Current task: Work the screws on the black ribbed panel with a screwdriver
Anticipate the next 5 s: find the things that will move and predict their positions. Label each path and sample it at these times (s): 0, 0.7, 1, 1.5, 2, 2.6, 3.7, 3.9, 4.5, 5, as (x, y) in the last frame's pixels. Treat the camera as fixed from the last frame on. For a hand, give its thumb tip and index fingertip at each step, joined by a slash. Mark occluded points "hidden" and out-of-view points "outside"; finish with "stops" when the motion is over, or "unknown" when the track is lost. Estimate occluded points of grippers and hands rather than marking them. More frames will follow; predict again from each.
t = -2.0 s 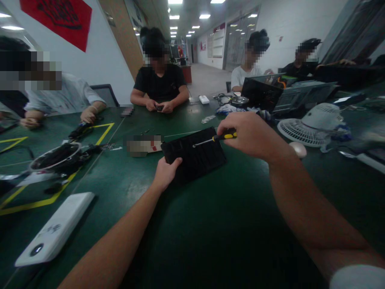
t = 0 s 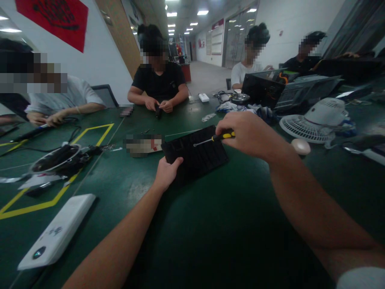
right hand: (225, 138)/(217, 138) (225, 138)/(218, 139) (225, 139)/(218, 139) (224, 138)/(218, 138) (223, 139)/(216, 138) (217, 136)/(218, 138) (220, 136)/(214, 137) (219, 136)/(212, 138) (219, 139)/(218, 141) (222, 141)/(217, 139)

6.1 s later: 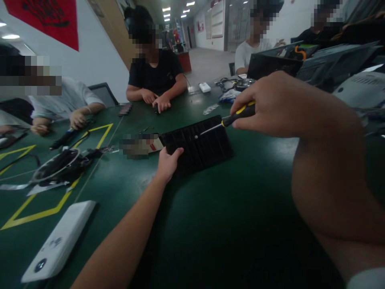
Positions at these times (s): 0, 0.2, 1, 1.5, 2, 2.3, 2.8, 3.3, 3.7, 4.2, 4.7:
yellow and black screwdriver: (227, 121) (221, 125) (218, 130) (219, 131) (219, 129) (218, 128) (218, 130) (217, 124) (214, 126) stops
right hand: (235, 123)/(230, 118) (228, 124)/(223, 121) (222, 127)/(222, 127) (222, 127)/(225, 129) (223, 123)/(222, 126) (220, 122)/(220, 127) (222, 124)/(221, 129) (220, 122)/(219, 124) (217, 124)/(214, 125) (218, 125)/(215, 125) (215, 121)/(214, 125)

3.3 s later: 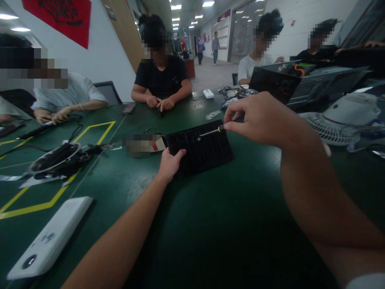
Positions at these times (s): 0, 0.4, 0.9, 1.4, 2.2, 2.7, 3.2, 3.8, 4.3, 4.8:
yellow and black screwdriver: (222, 128) (219, 129) (218, 130) (219, 128) (217, 131) (219, 131) (217, 136) (218, 132) stops
right hand: (225, 126)/(224, 128) (222, 127)/(219, 128) (222, 128)/(219, 128) (221, 125)/(219, 128) (223, 131)/(217, 128) (223, 128)/(223, 127) (224, 134)/(219, 131) (223, 130)/(218, 128) (222, 129)/(223, 127) (222, 121)/(224, 127)

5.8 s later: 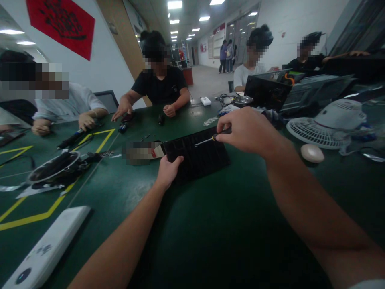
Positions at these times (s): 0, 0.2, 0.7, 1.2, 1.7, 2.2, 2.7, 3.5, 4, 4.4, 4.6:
right hand: (218, 135)/(218, 134) (219, 135)/(218, 134) (218, 136)/(218, 135) (223, 140)/(216, 137) (220, 134)/(223, 136) (223, 137)/(221, 136) (221, 137)/(220, 136) (229, 137)/(225, 133) (224, 137)/(220, 134) (225, 138)/(219, 134) (221, 140)/(222, 139)

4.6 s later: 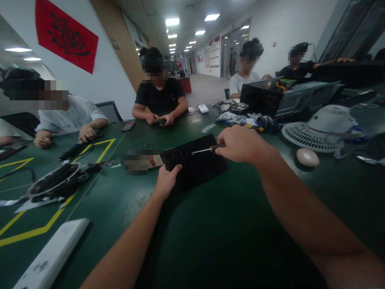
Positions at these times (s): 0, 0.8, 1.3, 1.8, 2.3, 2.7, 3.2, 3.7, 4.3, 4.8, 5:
yellow and black screwdriver: (214, 149) (215, 144) (213, 144) (212, 147) (214, 144) (214, 144) (214, 146) (213, 152) (218, 142) (216, 147) (216, 148)
right hand: (218, 149)/(220, 148) (219, 144)/(219, 140) (217, 146)/(216, 141) (216, 147)/(215, 142) (218, 144)/(216, 140) (217, 145)/(217, 142) (217, 145)/(219, 144) (213, 146)/(221, 150) (223, 143)/(221, 139) (218, 148)/(219, 147) (218, 147)/(219, 147)

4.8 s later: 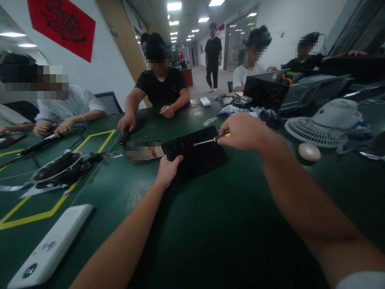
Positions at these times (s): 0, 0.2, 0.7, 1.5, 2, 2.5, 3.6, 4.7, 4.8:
yellow and black screwdriver: (217, 139) (217, 140) (216, 142) (224, 151) (227, 128) (239, 131) (245, 142) (229, 123) (231, 127)
left hand: (184, 157)/(180, 154) (184, 156)/(180, 154) (184, 157)/(181, 155) (184, 156)/(183, 153) (184, 156)/(179, 154) (184, 157)/(180, 154) (189, 156)/(188, 154) (185, 157)/(181, 154) (185, 157)/(181, 155)
right hand: (220, 139)/(220, 139) (219, 139)/(220, 139) (219, 141)/(219, 140) (230, 158)/(229, 151) (228, 133)/(229, 132) (235, 142)/(237, 139) (242, 151)/(247, 150) (237, 129)/(233, 119) (239, 131)/(234, 123)

